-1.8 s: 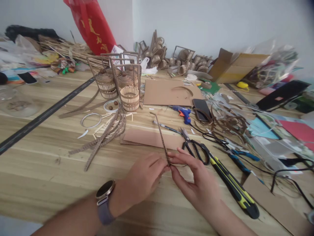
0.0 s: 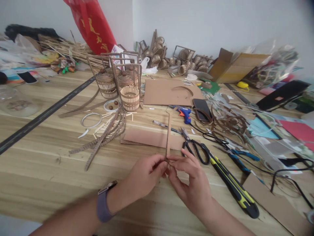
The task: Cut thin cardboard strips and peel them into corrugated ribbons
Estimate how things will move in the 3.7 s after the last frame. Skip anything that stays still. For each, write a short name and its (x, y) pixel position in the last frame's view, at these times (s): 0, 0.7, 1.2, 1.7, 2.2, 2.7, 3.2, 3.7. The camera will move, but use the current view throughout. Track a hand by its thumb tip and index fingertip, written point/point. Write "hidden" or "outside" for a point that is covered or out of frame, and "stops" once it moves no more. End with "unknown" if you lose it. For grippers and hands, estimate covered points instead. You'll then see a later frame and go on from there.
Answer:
thin cardboard strip: (168, 144) (173, 143) (172, 136) (165, 145) (165, 146) (167, 145) (169, 144) (170, 142)
left hand: (169, 163)/(172, 170) (167, 165)/(170, 173) (165, 158)/(166, 169) (164, 164)/(163, 176) (172, 166)/(169, 176) (165, 165)/(161, 176) (169, 165)/(166, 175) (167, 161)/(166, 177)
right hand: (171, 167)/(169, 174) (174, 165)/(180, 170) (170, 163)/(165, 156) (170, 165)/(167, 163) (173, 164)/(170, 163) (170, 166)/(166, 167) (173, 163)/(171, 167) (171, 164)/(168, 164)

